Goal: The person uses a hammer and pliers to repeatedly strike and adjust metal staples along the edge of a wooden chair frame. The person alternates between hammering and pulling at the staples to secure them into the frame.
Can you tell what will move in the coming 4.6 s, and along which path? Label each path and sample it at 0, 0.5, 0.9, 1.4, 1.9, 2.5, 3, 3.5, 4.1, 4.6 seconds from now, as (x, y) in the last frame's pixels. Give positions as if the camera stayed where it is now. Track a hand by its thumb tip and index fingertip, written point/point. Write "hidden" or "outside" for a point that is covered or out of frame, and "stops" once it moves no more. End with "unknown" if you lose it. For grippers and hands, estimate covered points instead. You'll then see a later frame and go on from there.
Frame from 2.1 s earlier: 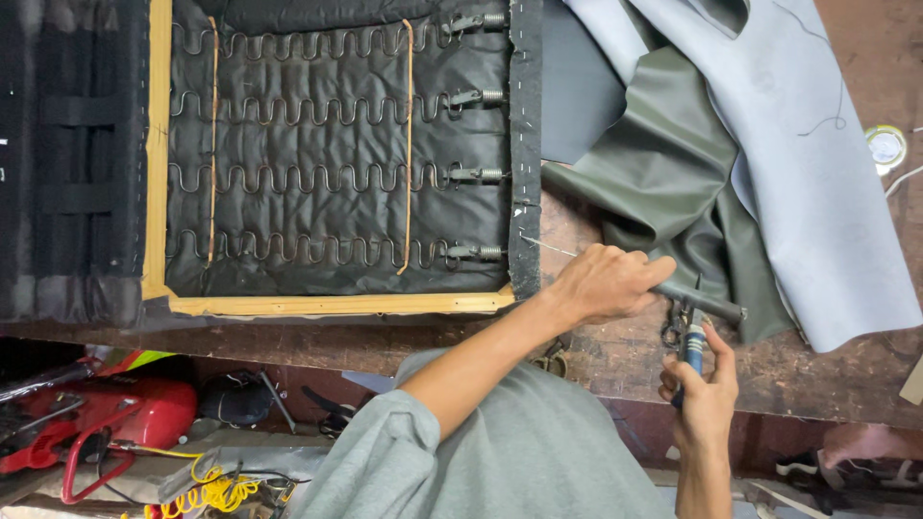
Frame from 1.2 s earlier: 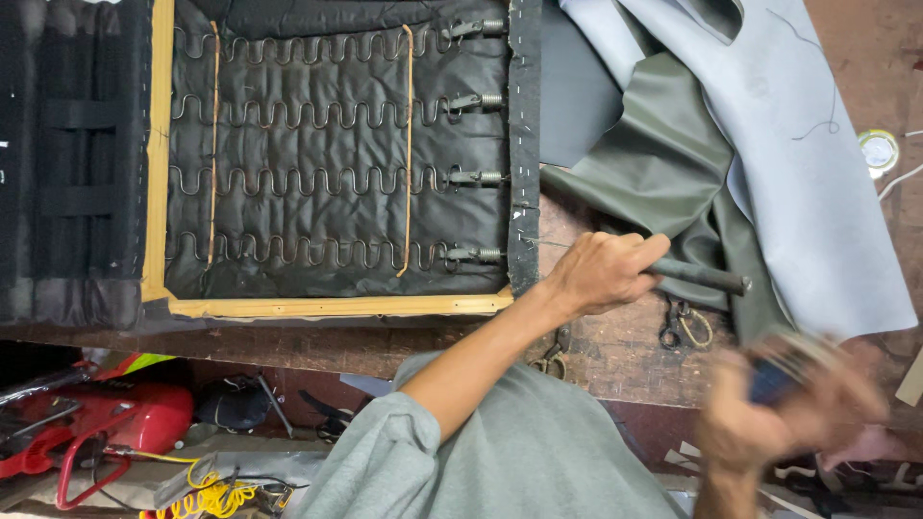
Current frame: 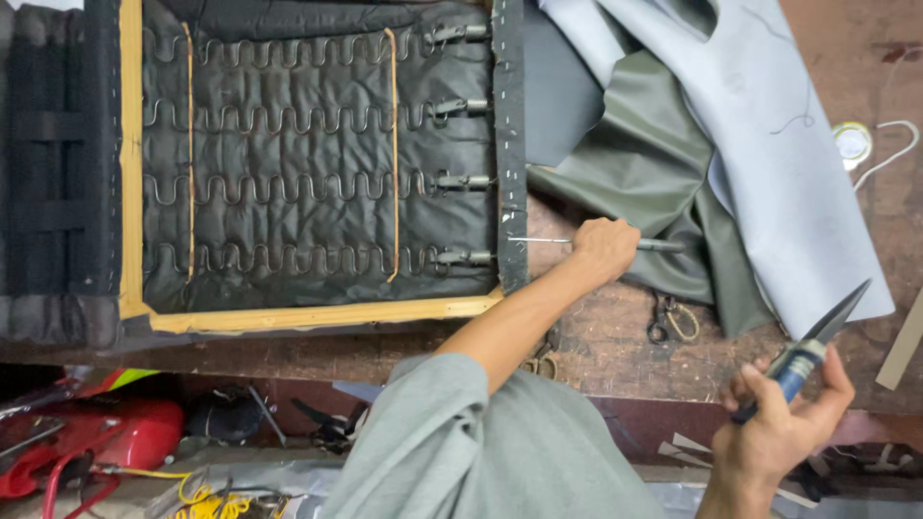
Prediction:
long dark-handled screwdriver: (600, 242) (601, 246) (604, 245) (603, 248) (582, 246) (617, 273) (625, 327) (613, 316) (610, 326) (625, 335)
blue-handled long-nose pliers: (802, 358) (792, 367) (610, 335) (593, 324) stops
left hand: (622, 247)/(621, 249) (624, 251)/(622, 249) (614, 251)/(618, 240) (537, 314)/(499, 276) (510, 310)/(501, 281) (533, 232)/(519, 229) (511, 232)/(512, 223) (513, 237)/(512, 232) (509, 240)/(508, 233) (500, 221)/(490, 220)
right hand: (747, 373)/(827, 357) (728, 374)/(796, 350) (601, 358)/(620, 323) (582, 251)/(572, 228) (563, 237)/(555, 232) (599, 260)/(593, 234) (605, 308)/(602, 286) (585, 298)/(581, 278) (585, 311)/(578, 291) (622, 318)/(617, 290)

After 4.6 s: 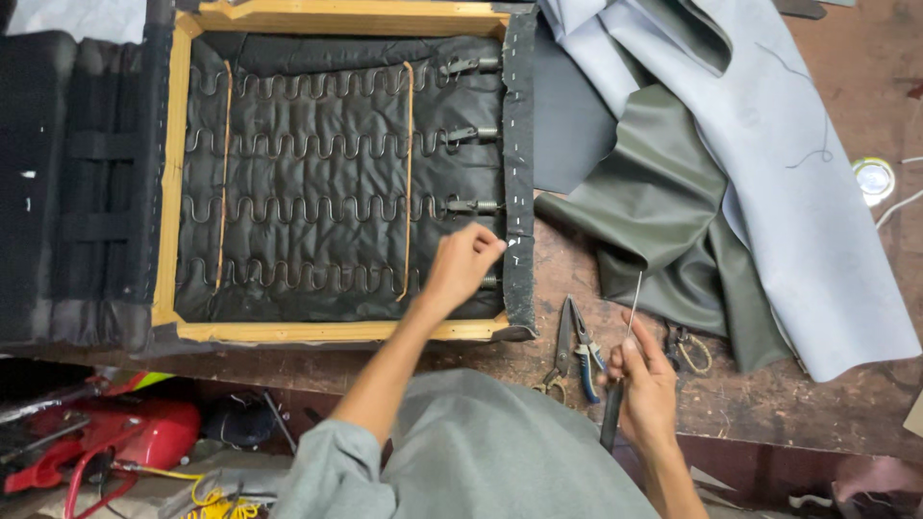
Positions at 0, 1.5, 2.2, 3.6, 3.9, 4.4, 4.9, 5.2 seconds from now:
long dark-handled screwdriver: (623, 360) (557, 318) (594, 321) (604, 279) (611, 291) (620, 278) (606, 270) (603, 271)
left hand: (503, 243)/(494, 241) (497, 249)/(498, 244) (514, 238)/(506, 229) (514, 241)/(510, 235) (517, 230)/(515, 219) (519, 225)/(513, 219) stops
right hand: (621, 344)/(618, 315) (549, 303)/(549, 269) (576, 311)/(562, 277) (576, 272)/(552, 247) (583, 282)/(559, 255) (591, 273)/(560, 245) (583, 267)/(550, 234) (589, 269)/(561, 241)

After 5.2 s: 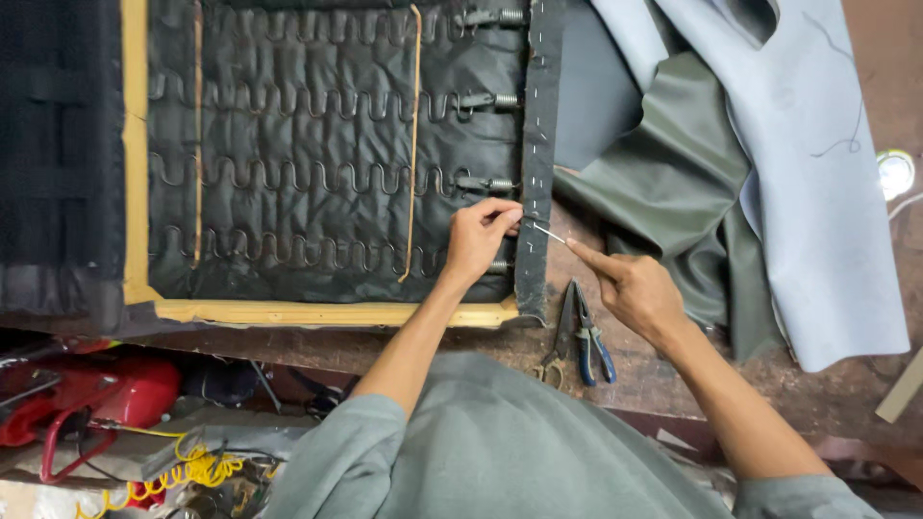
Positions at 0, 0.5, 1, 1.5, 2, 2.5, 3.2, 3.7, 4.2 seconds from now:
long dark-handled screwdriver: (616, 275) (611, 272) (629, 267) (633, 256) (581, 237) (625, 263) (615, 249) (613, 256) (613, 269)
right hand: (600, 271)/(572, 240) (595, 271)/(572, 244) (599, 260)/(574, 224) (589, 243)/(561, 214) (575, 236)/(548, 206) (591, 253)/(565, 221) (598, 249)/(565, 215) (602, 260)/(566, 225) (600, 259)/(569, 228)

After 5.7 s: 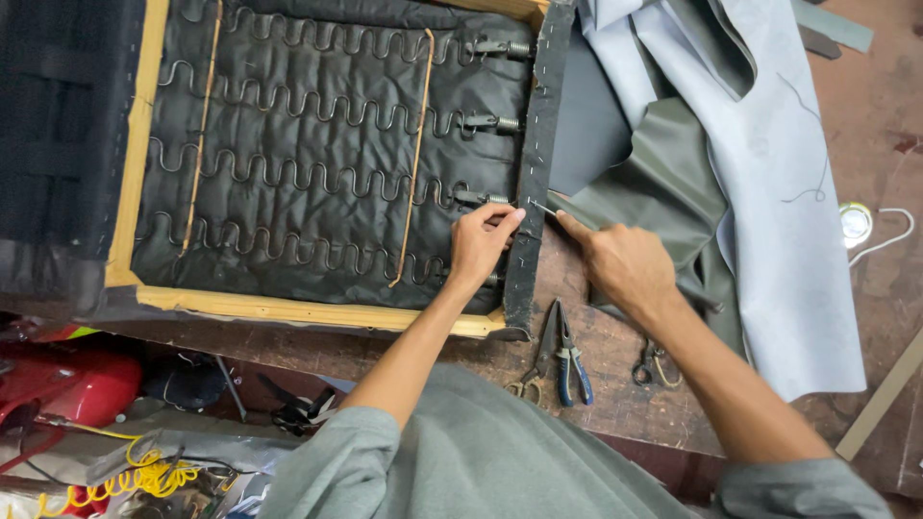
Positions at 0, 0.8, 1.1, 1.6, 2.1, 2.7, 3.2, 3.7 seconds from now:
long dark-handled screwdriver: (620, 254) (584, 248) (606, 260) (591, 248) (594, 254) (587, 254) (571, 255) (589, 237)
left hand: (521, 213)/(518, 212) (512, 208)/(511, 205) (516, 214)/(515, 208) (519, 211)/(518, 207) (517, 214)/(515, 209) (515, 215)/(513, 209) (515, 217)/(513, 211) (517, 175)/(508, 172)
right hand: (597, 246)/(561, 209) (570, 237)/(549, 206) (579, 244)/(560, 217) (573, 227)/(552, 197) (574, 241)/(561, 214) (570, 245)/(556, 213) (553, 237)/(550, 213) (568, 221)/(557, 194)

